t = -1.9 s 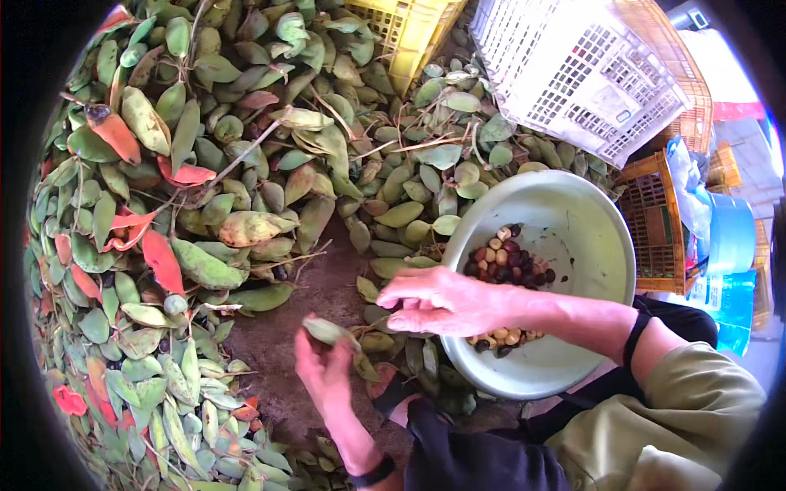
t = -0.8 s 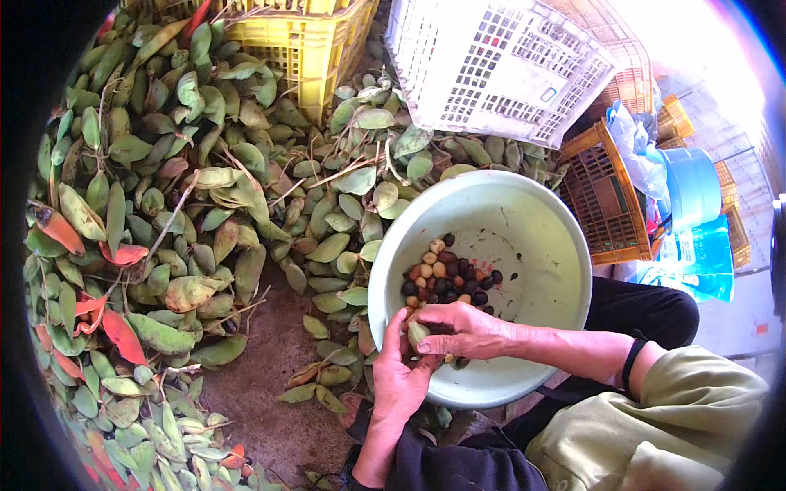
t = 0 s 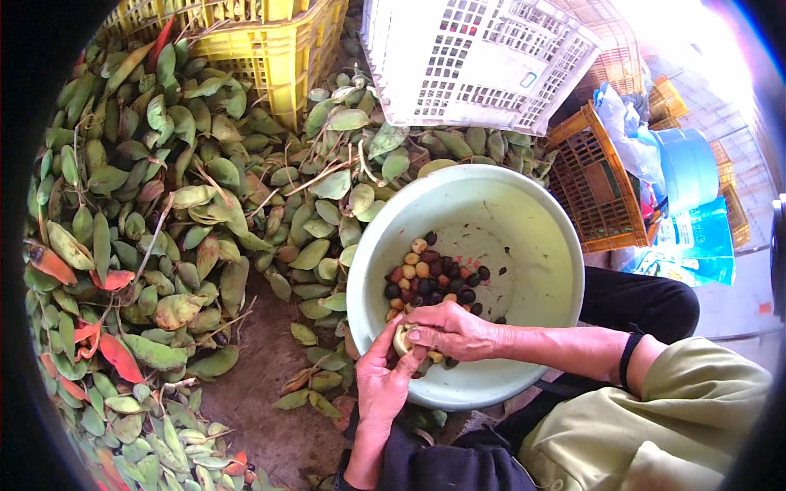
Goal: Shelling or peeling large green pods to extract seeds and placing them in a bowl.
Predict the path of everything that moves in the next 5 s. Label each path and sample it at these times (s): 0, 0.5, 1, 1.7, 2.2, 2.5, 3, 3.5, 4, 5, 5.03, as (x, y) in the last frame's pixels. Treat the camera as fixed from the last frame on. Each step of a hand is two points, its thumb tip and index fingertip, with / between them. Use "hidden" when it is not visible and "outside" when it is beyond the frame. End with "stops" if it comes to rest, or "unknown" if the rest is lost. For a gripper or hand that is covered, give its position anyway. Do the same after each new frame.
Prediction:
small pale green pod: (404, 340) (410, 349) (416, 344) (422, 339) (420, 339) outside hidden hidden hidden hidden hidden
orange-brown pod: (296, 381) (296, 381) (296, 381) (296, 381) (296, 381) (296, 381) (296, 381) (309, 358) (324, 332) hidden hidden
yellow-green pods on a stem: (307, 400) (307, 400) (307, 400) (307, 400) (307, 400) (307, 400) (314, 384) (313, 390) (337, 416) (333, 354) (334, 346)
left hand: (419, 349)/(404, 318) (410, 358)/(407, 327) (422, 354)/(405, 328) (425, 344)/(422, 334) (433, 358)/(410, 333) (315, 402)/(288, 394) (323, 384)/(301, 373) (305, 369)/(301, 369) (282, 385)/(294, 366) (260, 428)/(247, 408) (262, 431)/(248, 408)
right hand: (411, 335)/(407, 337) (427, 347)/(406, 330) (436, 342)/(419, 324) (436, 338)/(421, 316) (421, 328)/(423, 330) (603, 14)/outside (387, 303)/(381, 297) (386, 341)/(388, 337) (335, 352)/(341, 353) (333, 350)/(332, 339) (333, 349)/(334, 337)

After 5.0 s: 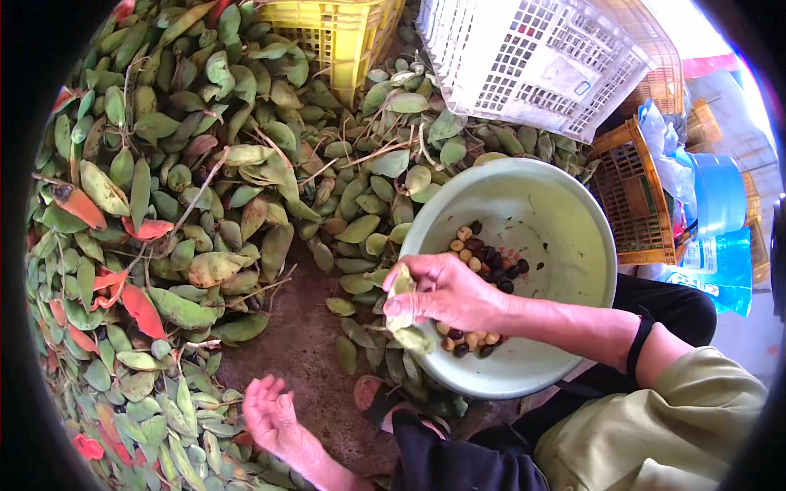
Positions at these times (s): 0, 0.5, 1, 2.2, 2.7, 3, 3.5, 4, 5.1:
yellow-green pods on a stem: (403, 307) (378, 350) (383, 341) hidden hidden hidden hidden hidden hidden
long green pod: (241, 328) (241, 328) (241, 328) (244, 321) (293, 344) (311, 390) (427, 335) (474, 312) (498, 317)
left hand: (294, 395)/(279, 370) (397, 365)/(375, 349) (406, 361)/(389, 350) (257, 327)/(233, 333) (296, 347)/(279, 350) (331, 384)/(313, 384) (441, 356)/(418, 316) (457, 323)/(447, 307) (468, 325)/(458, 304)
right hand: (388, 315)/(386, 305) (378, 367)/(378, 334) (385, 364)/(395, 338) (381, 313)/(381, 305) (364, 347)/(345, 323) (371, 376)/(335, 345) (453, 369)/(429, 316) (465, 344)/(456, 331) (456, 343)/(453, 315)

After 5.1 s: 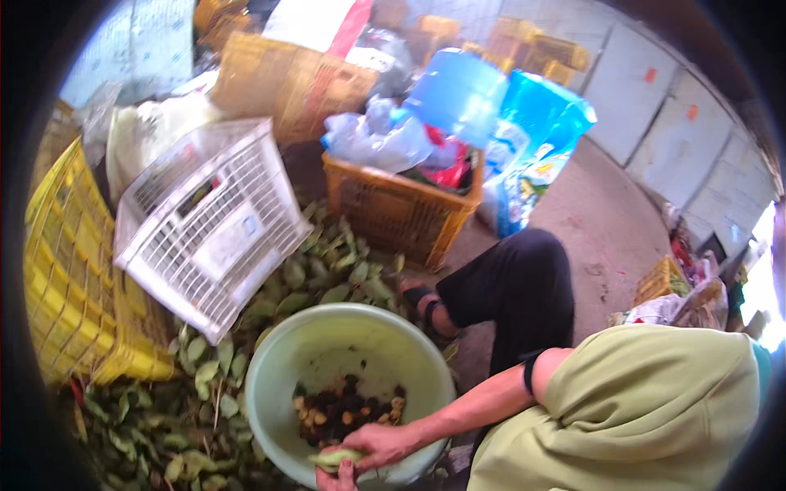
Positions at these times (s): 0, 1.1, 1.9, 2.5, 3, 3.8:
long green pod: (336, 458) (342, 441) (364, 448) (375, 451) (364, 452) (362, 464)
left hand: (348, 458)/(337, 448) (343, 445)/(336, 433) (344, 446)/(331, 429) (348, 440)/(346, 429) (354, 454)/(336, 432) (357, 452)/(338, 444)
right hand: (359, 469)/(347, 450) (354, 451)/(352, 434) (376, 457)/(345, 433) (365, 445)/(339, 440) (324, 419)/(324, 408) (353, 461)/(341, 455)

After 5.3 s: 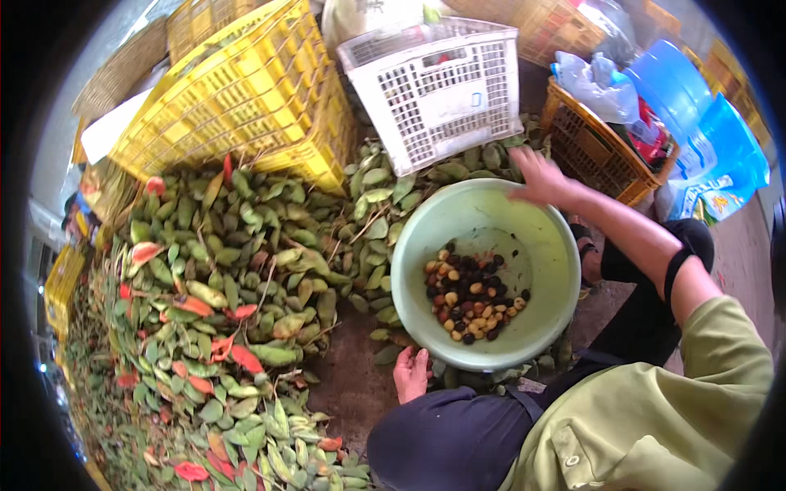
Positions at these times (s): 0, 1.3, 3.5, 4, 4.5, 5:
long pale twig: (267, 286) (267, 286) (267, 286) (267, 286) (267, 286) (299, 291)
left hand: (420, 355)/(414, 350) (315, 398)/(312, 396) (335, 373)/(343, 370) (286, 353)/(256, 369) (286, 358)/(259, 367) (353, 339)/(319, 345)
right hand: (504, 189)/(505, 145) (452, 227)/(441, 221) (352, 290)/(359, 291) (318, 296)/(309, 285) (296, 340)/(261, 319) (347, 315)/(329, 314)

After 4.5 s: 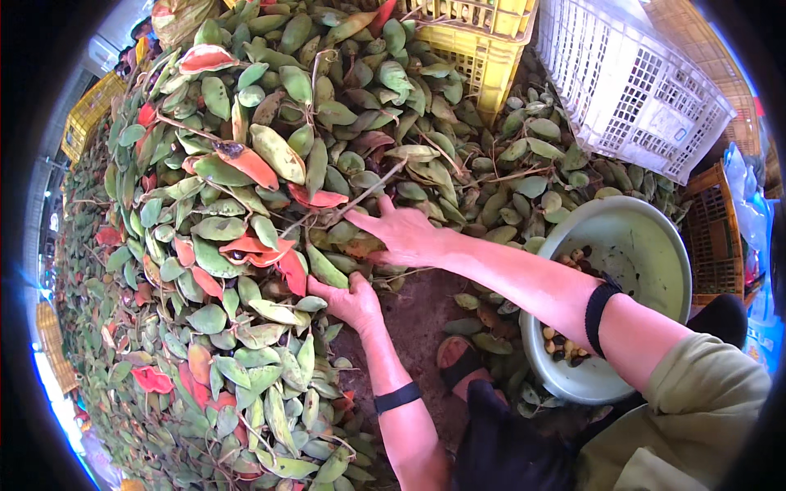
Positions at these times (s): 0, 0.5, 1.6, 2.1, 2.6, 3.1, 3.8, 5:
yellow spotted pod: (361, 247) (361, 247) (361, 247) (439, 271) (450, 324) (545, 317) (539, 314) hidden
red open pod: (318, 196) (318, 196) (318, 196) (318, 196) (318, 196) (318, 196) (318, 196) (496, 310)
long pale twig: (372, 188) (411, 205) (460, 232) stops
left hand: (348, 274)/(307, 270) (450, 292)/(406, 280) (503, 364)/(505, 331) (431, 294)/(422, 272) (441, 335)/(413, 315) (529, 322)/(531, 307) (518, 321)/(518, 310) (469, 321)/(467, 317)
right hand: (378, 260)/(347, 214) (450, 257)/(429, 245) (492, 312)/(492, 335) (474, 287)/(468, 271) (463, 341)/(467, 311) (542, 338)/(553, 320) (586, 300)/(582, 294) (502, 321)/(486, 288)

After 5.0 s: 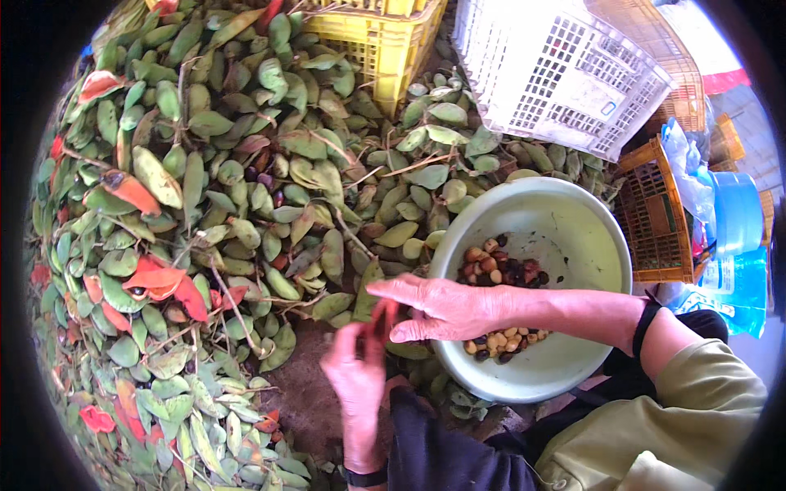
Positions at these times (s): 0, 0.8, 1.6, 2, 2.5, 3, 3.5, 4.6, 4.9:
small olive green pod: hidden hidden (321, 281) (348, 309) (441, 305) (483, 311) outside hidden hidden
green pod with long stem: (279, 347) (279, 347) (279, 347) (279, 347) (279, 347) (279, 347) (279, 347) (333, 330) (431, 298)
left hand: (370, 331)/(368, 327) (339, 322)/(330, 322) (330, 336)/(318, 326) (376, 339)/(364, 319) (432, 317)/(442, 308) (475, 322)/(473, 299) (500, 350)/(501, 322) (555, 468)/(501, 384) (602, 387)/(563, 357)
right hand: (397, 332)/(377, 297) (361, 267)/(359, 266) (324, 296)/(330, 288) (359, 327)/(364, 314) (453, 320)/(453, 312) (492, 316)/(485, 302) (624, 21)/(601, 18) (630, 445)/(514, 421) (590, 431)/(562, 372)

